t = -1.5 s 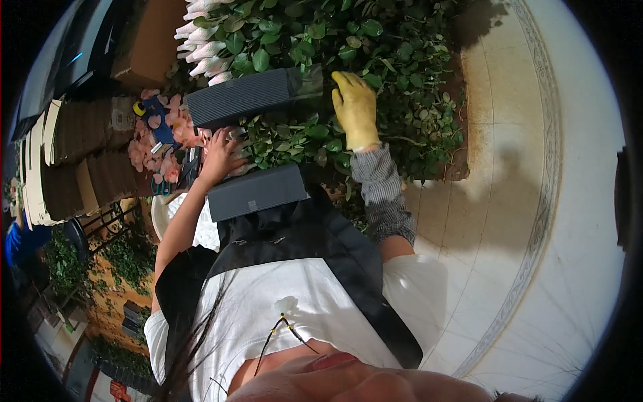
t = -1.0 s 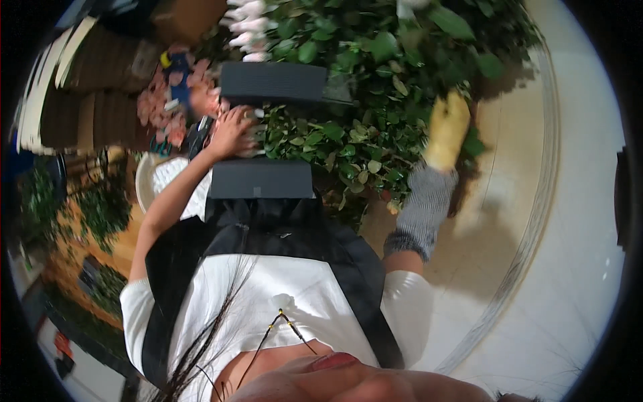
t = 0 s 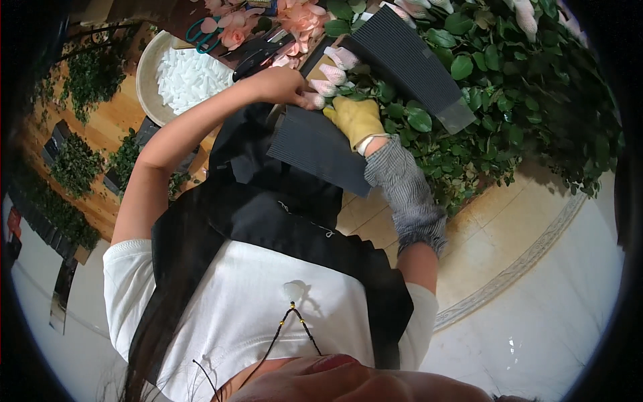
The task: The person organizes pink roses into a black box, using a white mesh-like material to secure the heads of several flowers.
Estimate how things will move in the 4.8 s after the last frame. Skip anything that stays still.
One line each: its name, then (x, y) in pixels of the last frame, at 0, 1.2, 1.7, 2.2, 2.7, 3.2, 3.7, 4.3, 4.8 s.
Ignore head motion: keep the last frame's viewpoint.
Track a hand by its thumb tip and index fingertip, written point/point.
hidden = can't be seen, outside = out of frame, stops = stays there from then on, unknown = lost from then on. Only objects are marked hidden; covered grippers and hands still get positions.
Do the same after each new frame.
bunch of pink roses: (330, 80) (335, 82) (339, 77) (332, 82) (331, 80) (333, 80) (336, 78) (346, 84) (358, 80)
white mesh bud sleeve: (314, 100) (300, 74) hidden hidden hidden hidden hidden hidden hidden
white mesh bud sleeve: (334, 74) (334, 74) (334, 74) (333, 72) (332, 69) (307, 54) hidden hidden hidden
white mesh bud sleeve: (343, 58) (343, 58) (343, 58) (343, 58) (343, 58) (343, 58) (345, 60) (276, 36) hidden
left hand: (311, 103)/(295, 94) (310, 77)/(305, 80) (337, 76)/(331, 68) (310, 72)/(299, 71) (299, 61)/(303, 51) (282, 55)/(284, 55) (334, 61)/(328, 47) (271, 52)/(270, 56) (353, 79)/(342, 73)
right hand: (328, 113)/(337, 109) (338, 104)/(350, 103) (348, 93)/(364, 97) (359, 93)/(359, 97) (346, 88)/(363, 99) (350, 89)/(366, 100) (367, 96)/(371, 99) (370, 85)/(378, 86) (369, 89)/(377, 85)

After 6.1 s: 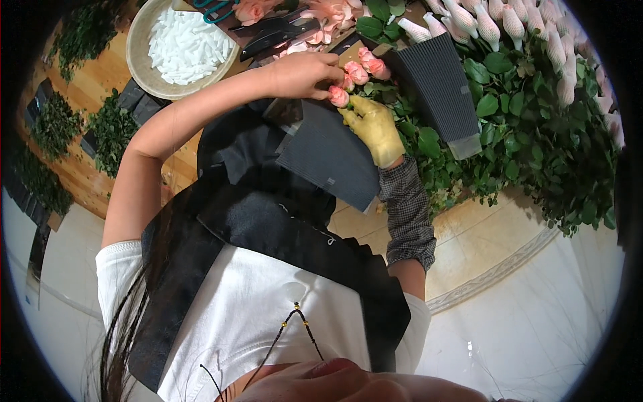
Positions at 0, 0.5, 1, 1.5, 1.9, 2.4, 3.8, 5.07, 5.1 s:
left hand: (327, 95)/(338, 82) (335, 104)/(342, 99) (338, 103)/(340, 93) (325, 104)/(325, 98) (316, 60)/(314, 55) (331, 72)/(328, 70) (354, 78)/(363, 52) (334, 90)/(332, 93) (336, 97)/(335, 98)
right hand: (341, 110)/(350, 109) (345, 111)/(349, 110) (343, 111)/(346, 109) (345, 113)/(350, 112) (349, 109)/(355, 102) (340, 97)/(359, 86) (369, 87)/(377, 66) (356, 94)/(372, 83) (354, 93)/(371, 84)

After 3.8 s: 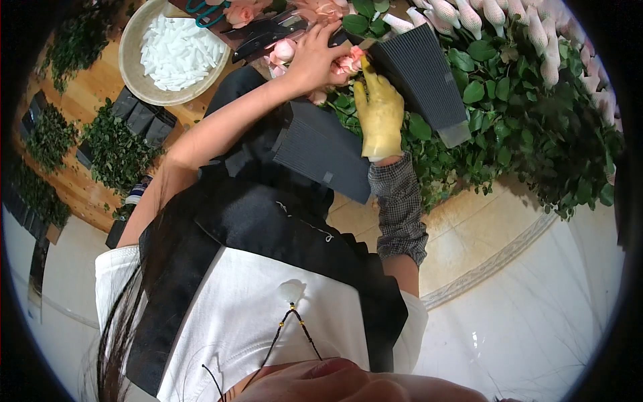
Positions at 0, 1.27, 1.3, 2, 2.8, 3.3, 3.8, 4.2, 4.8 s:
black corrugated wrapping sheet: hidden hidden hidden hidden hidden (459, 88) (469, 78) (460, 74) (471, 92)
bunch of pink roses: (344, 70) (344, 70) (344, 68) (336, 56) (343, 58) hidden hidden hidden hidden
left hand: (343, 75)/(350, 49) (323, 86)/(322, 90) (326, 94)/(325, 95) (333, 76)/(325, 86) (342, 90)/(330, 86) (336, 65)/(327, 74) (309, 65)/(295, 56) unknown
right hand: (357, 82)/(364, 61) (345, 91)/(360, 79) (343, 89)/(359, 80) (336, 92)/(351, 74) unknown

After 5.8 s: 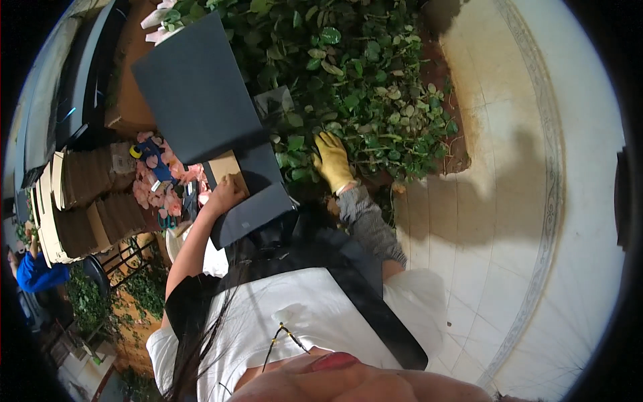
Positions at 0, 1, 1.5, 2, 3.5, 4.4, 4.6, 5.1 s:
small brown cardboard piece: (227, 171) (230, 190) (219, 167) stops
pair of pink roses: hidden (279, 138) (264, 157) (258, 177) (260, 177) (258, 183) stops
pink roses with leafy stems: hidden hidden hidden hidden (348, 75) (253, 159) (255, 161) (259, 164)
left hand: (239, 192)/(228, 180) (220, 172)/(231, 178) (232, 185)/(235, 176) (233, 198)/(231, 181) (232, 190)/(235, 178) (236, 190)/(235, 177) (235, 188)/(232, 176) (232, 182)/(233, 170)
right hand: (311, 150)/(315, 130) (360, 134)/(346, 123) (329, 151)/(313, 141) (305, 160)/(300, 141) (346, 91)/(346, 81) (277, 158)/(276, 157) (285, 156)/(279, 152) (281, 177)/(282, 176)

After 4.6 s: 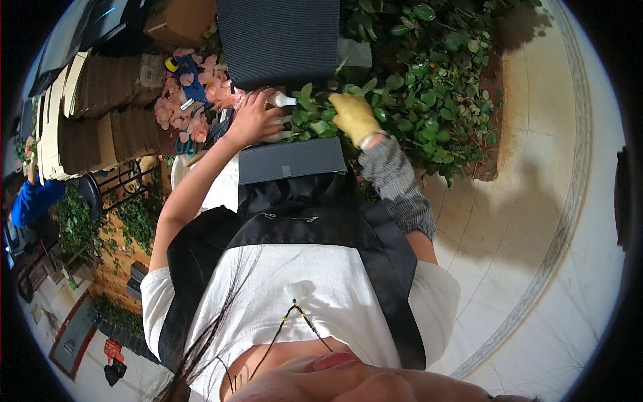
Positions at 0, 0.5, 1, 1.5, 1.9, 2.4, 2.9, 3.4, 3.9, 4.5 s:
pink roses with leafy stems: (309, 103) (312, 107) (313, 109) (308, 117) (306, 112) (311, 113) (314, 114) (317, 116) (315, 118) hidden
pair of pink roses: hidden hidden hidden hidden hidden hidden outside outside (388, 92) (322, 111)
left hand: (279, 124)/(280, 111) (277, 118)/(281, 104) (278, 131)/(278, 109) (270, 134)/(272, 114) (273, 125)/(274, 111) (271, 127)/(272, 113) (270, 129)/(274, 112) (277, 127)/(276, 115) (282, 127)/(276, 105) (277, 124)/(280, 104)
right hand: (342, 109)/(336, 102) (330, 128)/(330, 127) (361, 135)/(360, 121) (360, 116)/(362, 109) (346, 119)/(348, 121) (352, 98)/(352, 87) outside outside (452, 106)/(454, 76) (370, 109)/(368, 106)

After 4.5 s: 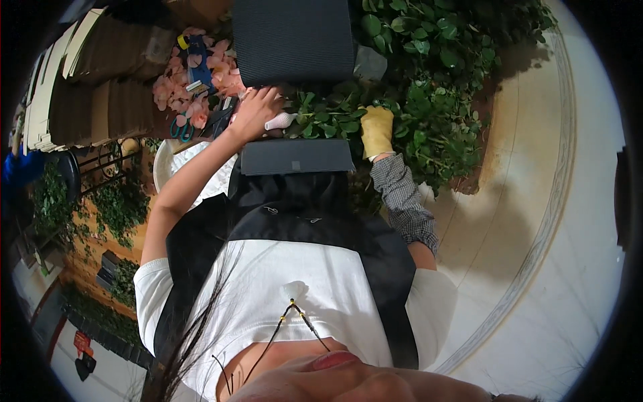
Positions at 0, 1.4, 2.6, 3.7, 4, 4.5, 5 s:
black corrugated wrapping sheet: (293, 42) (293, 42) (311, 45) (299, 53) stops
pair of pink roses: (321, 113) (309, 112) (312, 107) (299, 103) (297, 98) (302, 101) (307, 99)
left hand: (277, 120)/(282, 101) (282, 123)/(278, 110) (287, 122)/(281, 98) (248, 120)/(252, 126) (262, 116)/(256, 116) (274, 118)/(275, 125) (275, 103)/(266, 103)
right hand: (366, 115)/(365, 113) (360, 108)/(360, 97) (317, 83)/(325, 69) (297, 138)/(300, 132) (291, 127)/(299, 117) (299, 127)/(306, 119) (299, 112)/(310, 103)

